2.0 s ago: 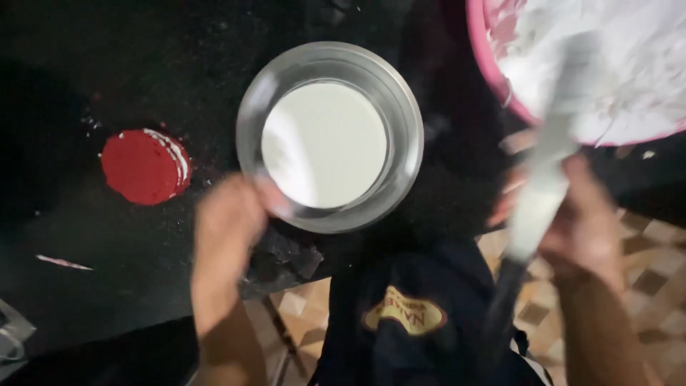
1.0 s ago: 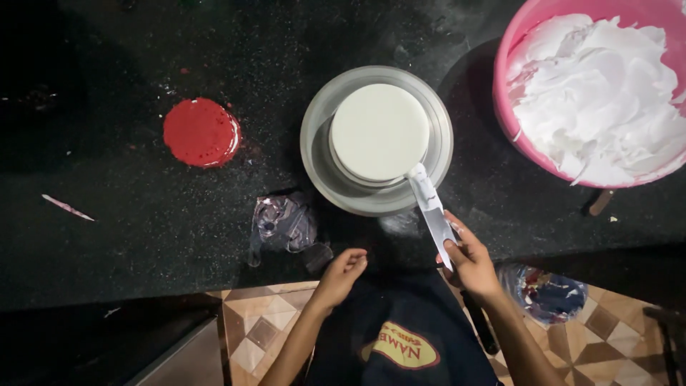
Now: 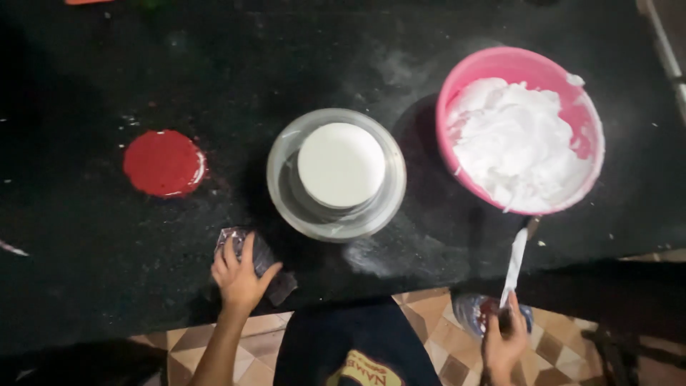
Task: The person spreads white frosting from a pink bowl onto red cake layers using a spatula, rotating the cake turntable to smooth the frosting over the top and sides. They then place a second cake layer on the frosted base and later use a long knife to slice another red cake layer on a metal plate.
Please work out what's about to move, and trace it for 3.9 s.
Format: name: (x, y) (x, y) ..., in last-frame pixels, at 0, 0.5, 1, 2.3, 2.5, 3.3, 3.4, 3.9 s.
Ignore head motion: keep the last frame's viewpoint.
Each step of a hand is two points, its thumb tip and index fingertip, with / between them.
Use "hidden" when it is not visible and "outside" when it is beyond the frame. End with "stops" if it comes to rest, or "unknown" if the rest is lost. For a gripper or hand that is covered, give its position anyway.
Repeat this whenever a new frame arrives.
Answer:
metal icing spatula with black handle: (510, 287) (212, 292) (411, 267) (378, 240) stops
round metal cake turntable: (337, 175) (337, 175) (337, 175) (309, 171) (304, 167) (310, 165) stops
dark grey wiping cloth: (249, 261) (216, 296) (211, 270) (237, 246) stops
left hand: (278, 261)/(254, 232) (229, 290)/(206, 287) (232, 266)/(202, 250) (253, 218)/(254, 210) (292, 245)/(294, 239) (280, 228)/(276, 225) (304, 247)/(307, 240) (316, 260)/(316, 249)
right hand: (494, 313)/(512, 291) (251, 317)/(244, 291) (416, 304)/(414, 277) (384, 259)/(384, 230) (383, 256)/(383, 226) stops

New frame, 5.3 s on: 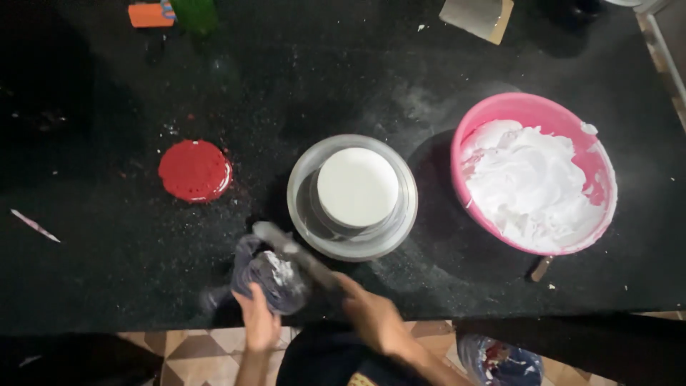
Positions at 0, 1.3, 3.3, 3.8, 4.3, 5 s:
metal icing spatula with black handle: (319, 274) (356, 250) hidden hidden (397, 255) (390, 247)
dark grey wiping cloth: (268, 279) (287, 270) stops
square silver cake board: hidden hidden outside outside (200, 304) (220, 250)
left hand: (262, 279)/(250, 267) (314, 249)/(322, 252) outside outside (164, 355)/(173, 336) (205, 289)/(204, 272)
right hand: (351, 310)/(341, 283) (354, 262)/(361, 242) unknown

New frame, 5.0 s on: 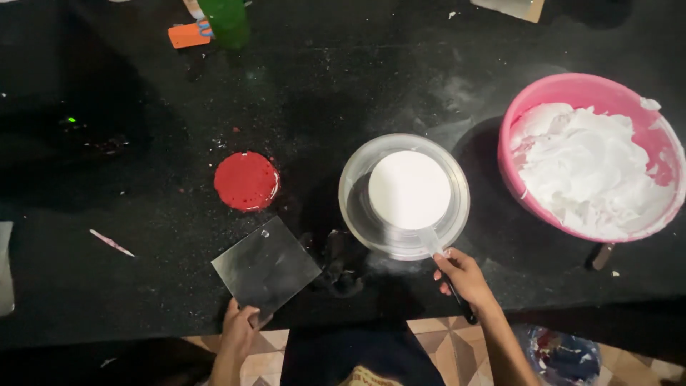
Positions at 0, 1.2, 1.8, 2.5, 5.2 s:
metal icing spatula with black handle: (439, 253) (346, 282) (332, 287) (324, 289) hidden
white frosted cake: (409, 191) (297, 228) (268, 239) (259, 233) (316, 27)
square silver cake board: (266, 268) (276, 243) (274, 241) (279, 227) (316, 38)
left hand: (255, 307)/(253, 291) (279, 284)/(270, 249) (270, 291)/(263, 253) (270, 283)/(259, 244) (365, 141)/(370, 146)
right hand: (437, 256)/(435, 265) (346, 290)/(347, 305) (333, 293)/(337, 308) (323, 302)/(326, 274) unknown

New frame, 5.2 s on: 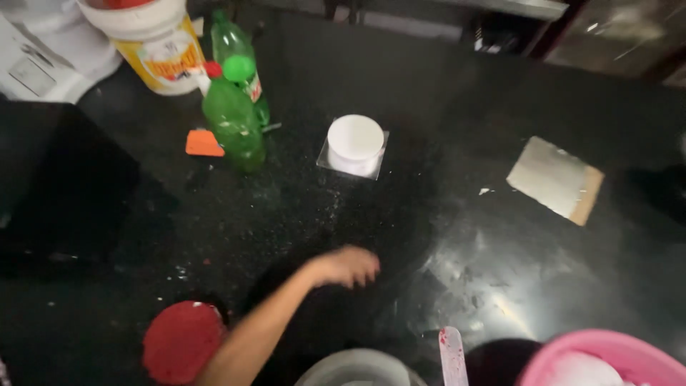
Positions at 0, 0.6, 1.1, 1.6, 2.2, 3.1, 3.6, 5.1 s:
metal icing spatula with black handle: hidden outside outside outside (441, 348) outside (250, 373) outside
round metal cake turntable: (359, 373) (359, 373) (359, 373) (359, 373) (359, 373) (359, 373) (359, 373) (409, 350)
red layered cake: (184, 341) (184, 341) (184, 341) (184, 341) (184, 341) (184, 341) (196, 306) (417, 336)
left hand: (367, 268)/(372, 273) outside outside (312, 375)/(286, 355) outside/(336, 367) outside outside (342, 347)/(342, 334)

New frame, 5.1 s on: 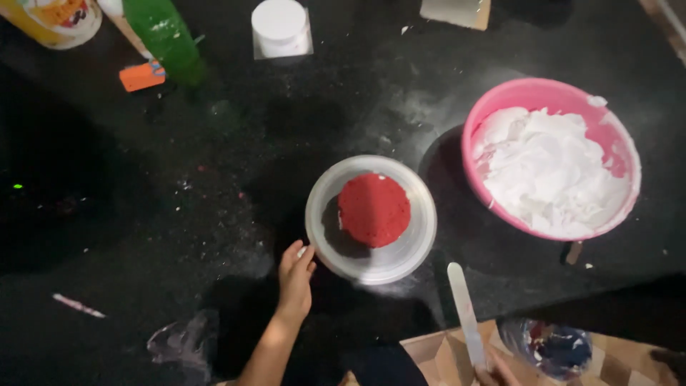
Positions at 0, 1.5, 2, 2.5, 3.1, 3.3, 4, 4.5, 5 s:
metal icing spatula with black handle: (472, 338) (439, 269) stops
round metal cake turntable: (371, 220) (357, 246) stops
red layered cake: (374, 210) (358, 241) (361, 237) (364, 237) (364, 239) (365, 242) (354, 242) (360, 245) (356, 249)
left hand: (312, 249)/(309, 240) (322, 226)/(324, 208) (324, 216)/(330, 202) (328, 213)/(333, 197) (332, 215)/(338, 201) (333, 224)/(336, 208) (315, 228)/(320, 210) (325, 230)/(324, 211) (313, 233)/(317, 216)
right hand: (478, 362)/(478, 339) (395, 228)/(380, 210) (398, 228)/(389, 208) (399, 226)/(393, 208) (401, 232)/(396, 212) (400, 231)/(393, 212) (403, 224)/(389, 205) (405, 227)/(392, 205) (392, 232)/(385, 213)

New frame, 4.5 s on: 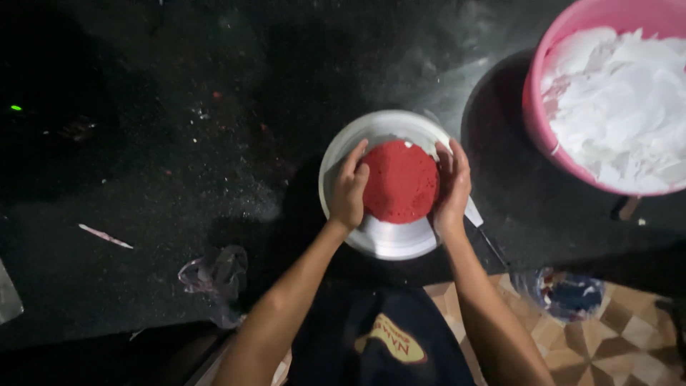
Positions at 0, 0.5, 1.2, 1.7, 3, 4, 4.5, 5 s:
round metal cake turntable: (393, 184) (393, 184) (393, 184) (393, 184) (393, 184) (350, 203) stops
red layered cake: (400, 181) (395, 186) (410, 164) (410, 164) (410, 164) (410, 164) (365, 195) (378, 189)
dark grey wiping cloth: (218, 281) (218, 281) (212, 291) (236, 232) (340, 219) (259, 287) (259, 287) hidden
long knife with wooden handle: (628, 208) (628, 208) (628, 208) (628, 208) outside (392, 241) (376, 237) (324, 227)
left hand: (369, 161)/(366, 137) (353, 163)/(356, 142) (213, 283)/(211, 270) (231, 214)/(198, 219) (353, 224)/(338, 212) (320, 229)/(288, 200) (375, 255)/(356, 194) (330, 168)/(339, 152)
right hand: (465, 170)/(449, 141) (450, 174)/(440, 149) (265, 259)/(267, 203) (294, 304)/(285, 289) (626, 278)/(630, 275) (433, 285)/(449, 255) (423, 281)/(432, 245) (404, 292)/(399, 238)

